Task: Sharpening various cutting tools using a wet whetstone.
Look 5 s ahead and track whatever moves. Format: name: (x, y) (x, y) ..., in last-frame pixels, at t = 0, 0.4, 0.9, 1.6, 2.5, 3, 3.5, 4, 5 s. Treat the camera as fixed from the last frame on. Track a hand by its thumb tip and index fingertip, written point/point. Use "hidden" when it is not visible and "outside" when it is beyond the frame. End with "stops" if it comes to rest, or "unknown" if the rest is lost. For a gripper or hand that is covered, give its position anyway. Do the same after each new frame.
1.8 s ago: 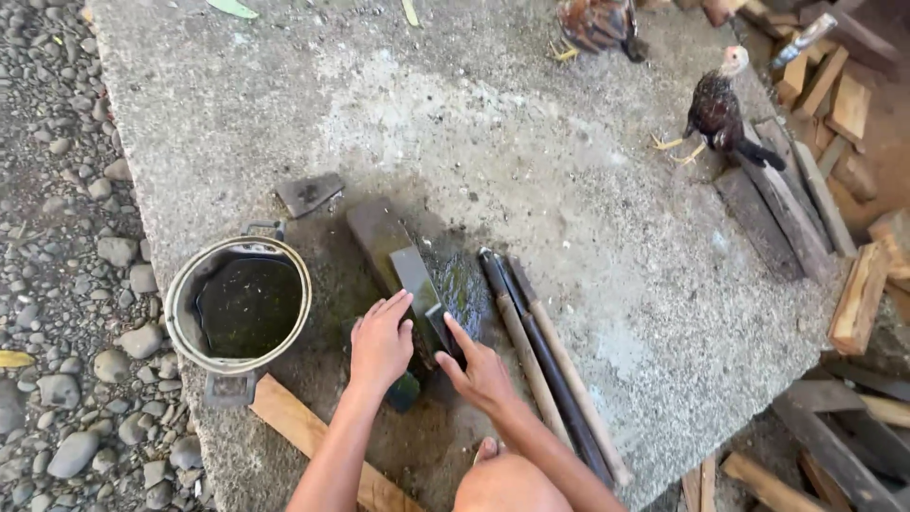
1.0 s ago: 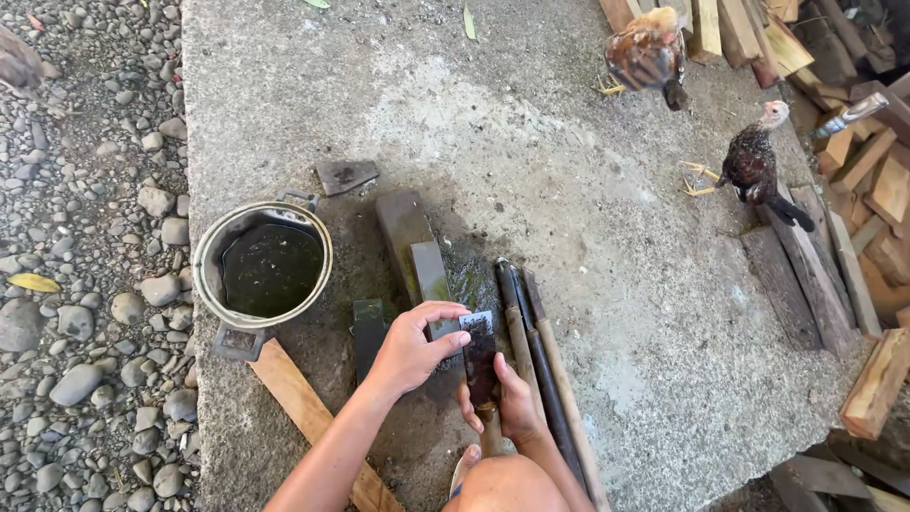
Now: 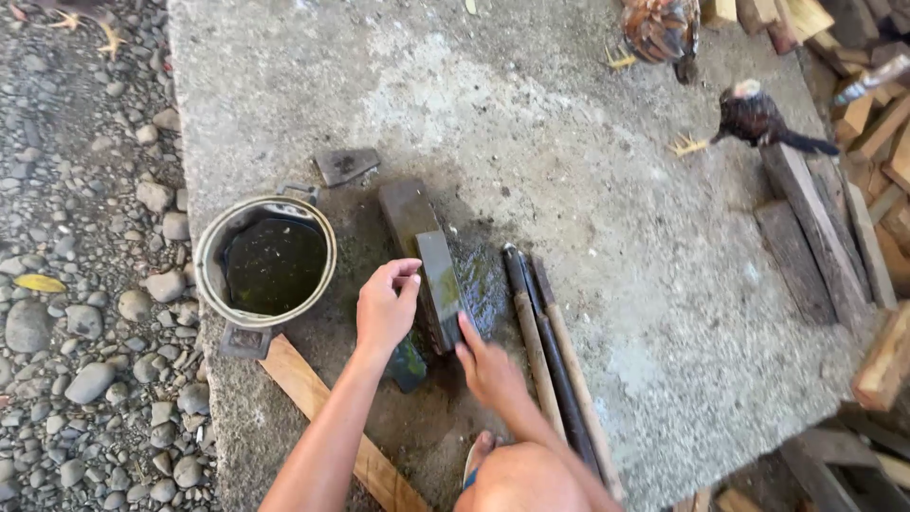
wide chisel with long wooden handle: (458, 343) (462, 345) (469, 333) (469, 364) (481, 368) (474, 329) (473, 354) (486, 327) (474, 361)
left hand: (415, 277)/(414, 264) (423, 314)/(441, 280) (422, 327)/(441, 297) (425, 306)/(438, 280) (428, 318)/(442, 283) (426, 321)/(442, 290) (425, 317)/(440, 287) (326, 233)/(316, 238) (448, 326)/(445, 302)
right hand: (459, 350)/(464, 313) (463, 357)/(468, 321) (468, 346)/(475, 311) (470, 378)/(475, 337) (479, 377)/(489, 341) (473, 342)/(478, 306) (470, 368)/(475, 329) (478, 341)/(487, 300) (497, 336)/(454, 361)

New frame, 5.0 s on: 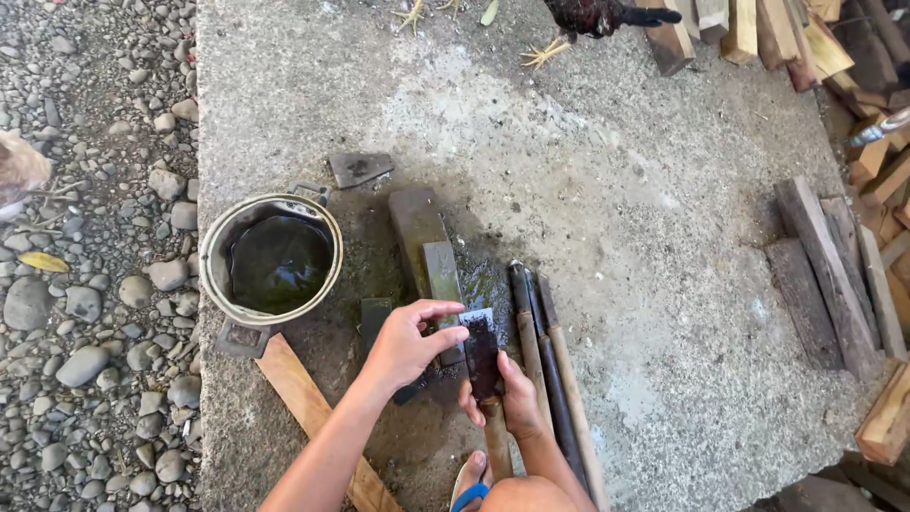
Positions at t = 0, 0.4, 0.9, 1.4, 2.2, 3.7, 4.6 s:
wide chisel with long wooden handle: (483, 373) (481, 375) (478, 370) (473, 360) (479, 350) (482, 365) (486, 362)
left hand: (462, 336)/(460, 311) (461, 338)/(463, 315) (455, 321)/(460, 299) (375, 286)/(391, 258) (114, 288)/(102, 281) (141, 292)/(124, 271) (151, 304)/(128, 278)
right hand: (509, 350)/(463, 370) (505, 352)/(462, 385) (478, 367)/(471, 328) (473, 375)/(478, 338) (478, 362)/(485, 330) (481, 378)/(492, 339) (484, 379)/(494, 339)

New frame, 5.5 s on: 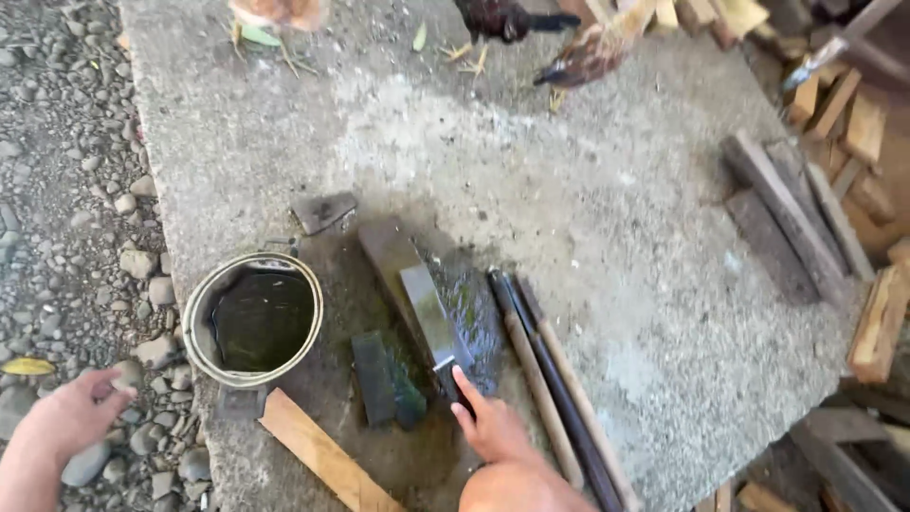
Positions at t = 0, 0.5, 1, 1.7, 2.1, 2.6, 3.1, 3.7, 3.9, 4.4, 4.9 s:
wide chisel with long wooden handle: (455, 390) (455, 371) (457, 354) (457, 364) (487, 400) (474, 405) (469, 406) (459, 412) (452, 420) (460, 397) (444, 407)
left hand: (132, 392)/(109, 372) (138, 414)/(117, 404) (137, 407)/(115, 395) (270, 282)/(270, 271) (441, 360)/(436, 333) (446, 373)/(443, 352) (439, 371)/(433, 355) (440, 373)/(433, 346) (442, 376)/(438, 355) (259, 299)/(250, 314) (406, 349)/(416, 344)
right hand: (455, 409)/(456, 367) (458, 388)/(458, 352) (460, 366)/(462, 331) (450, 380)/(460, 335) (508, 377)/(475, 436) (495, 379)/(463, 441) (490, 381)/(458, 435) (478, 385)/(448, 439) (471, 389)/(440, 438) (475, 372)/(451, 402) (456, 379)/(435, 415)

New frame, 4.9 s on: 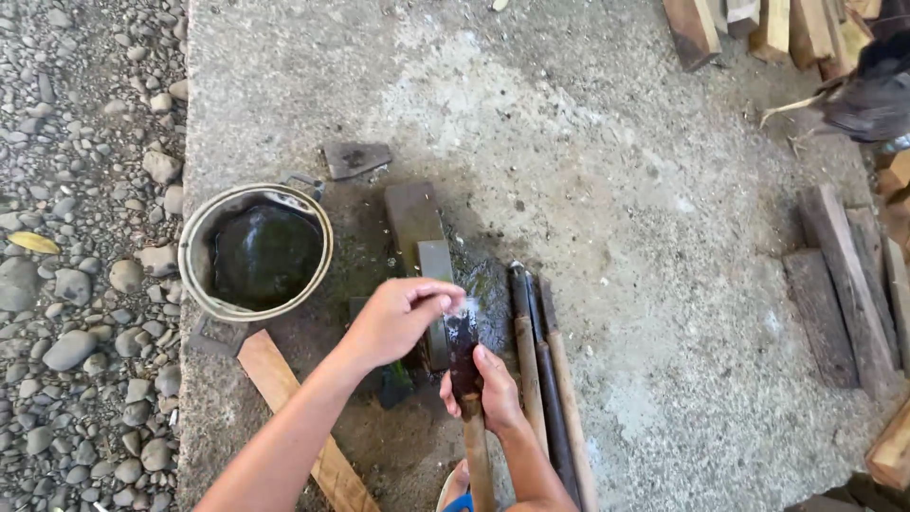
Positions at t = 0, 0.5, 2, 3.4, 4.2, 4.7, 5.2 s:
wide chisel with long wooden handle: (464, 368) (472, 376) (469, 341) (484, 317) (481, 353) (472, 348) (476, 365)
left hand: (445, 301)/(455, 300) (452, 338)/(451, 319) (442, 304)/(436, 314) (432, 323)/(440, 303) (410, 237)/(406, 226) (176, 202)/(168, 204) (150, 220)/(147, 220)
right hand: (482, 345)/(453, 374) (491, 353)/(457, 362) (471, 363)/(464, 310) (489, 335)/(446, 302) (488, 357)/(491, 325) (474, 354)/(483, 321) (473, 382)/(487, 340)

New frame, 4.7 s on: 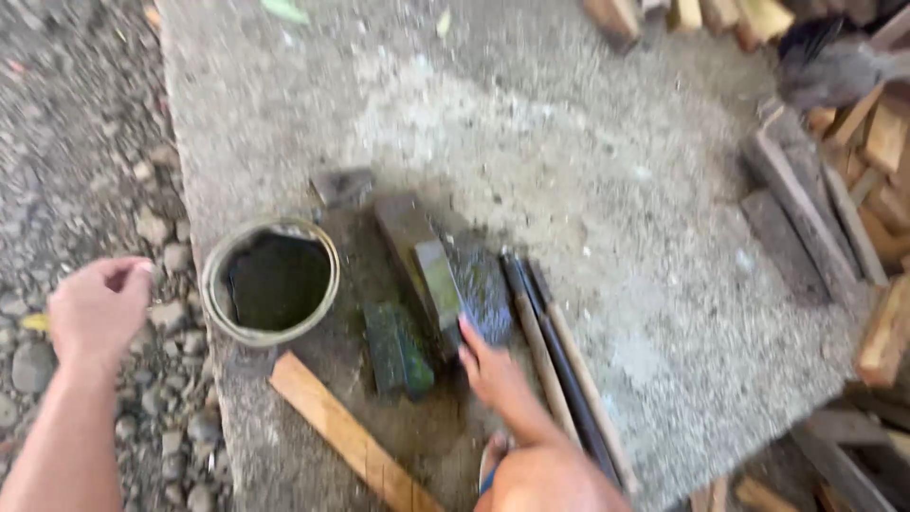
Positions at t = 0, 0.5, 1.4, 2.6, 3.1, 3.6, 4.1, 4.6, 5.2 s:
wide chisel with long wooden handle: (459, 347) (466, 361) (465, 347) (468, 328) (467, 360) (470, 373) (468, 338) (470, 358) (498, 375)
left hand: (143, 267)/(136, 270) (122, 290)/(118, 291) (138, 324)/(126, 320) (145, 332)/(131, 323) (147, 320)/(131, 311) (142, 319)/(131, 306) (143, 328)/(132, 317) (169, 283)/(173, 279) (461, 341)/(455, 311)
right hand: (462, 352)/(465, 319) (466, 378)/(470, 336) (465, 356)/(472, 319) (469, 342)/(474, 304) (467, 373)/(473, 333) (470, 391)/(475, 347) (468, 352)/(473, 312) (472, 372)/(476, 331) (520, 350)/(490, 404)

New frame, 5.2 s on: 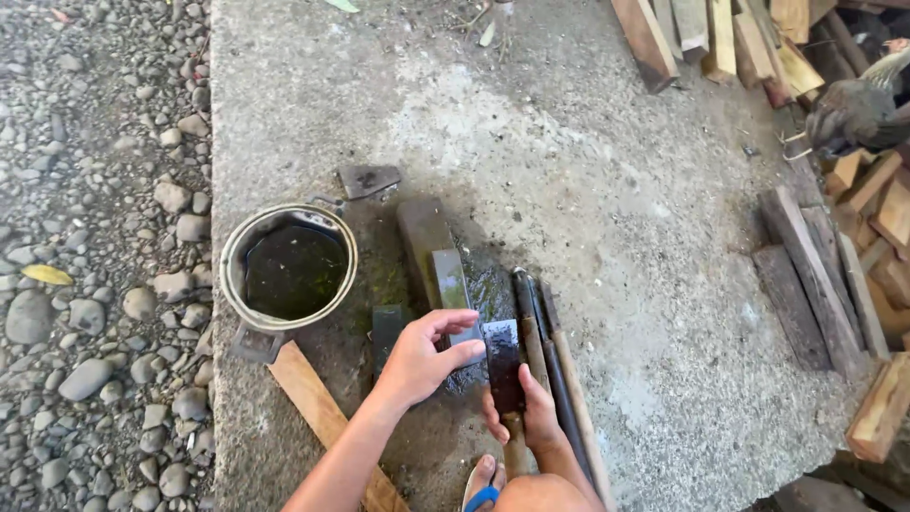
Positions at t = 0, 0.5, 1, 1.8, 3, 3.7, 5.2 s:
wide chisel with long wooden handle: (506, 387) (500, 391) (474, 352) (474, 369) (479, 357) (510, 383) (475, 353)
left hand: (479, 348)/(475, 318) (479, 351)/(477, 332) (431, 298)/(425, 283) (338, 188)/(338, 182) (286, 171)/(289, 166) (464, 321)/(465, 314) (468, 306)/(473, 297)
right hand: (531, 366)/(494, 415) (522, 368)/(483, 414) (465, 364)/(478, 326) (472, 381)/(482, 342) (478, 368)/(488, 333) (534, 362)/(490, 406) unknown

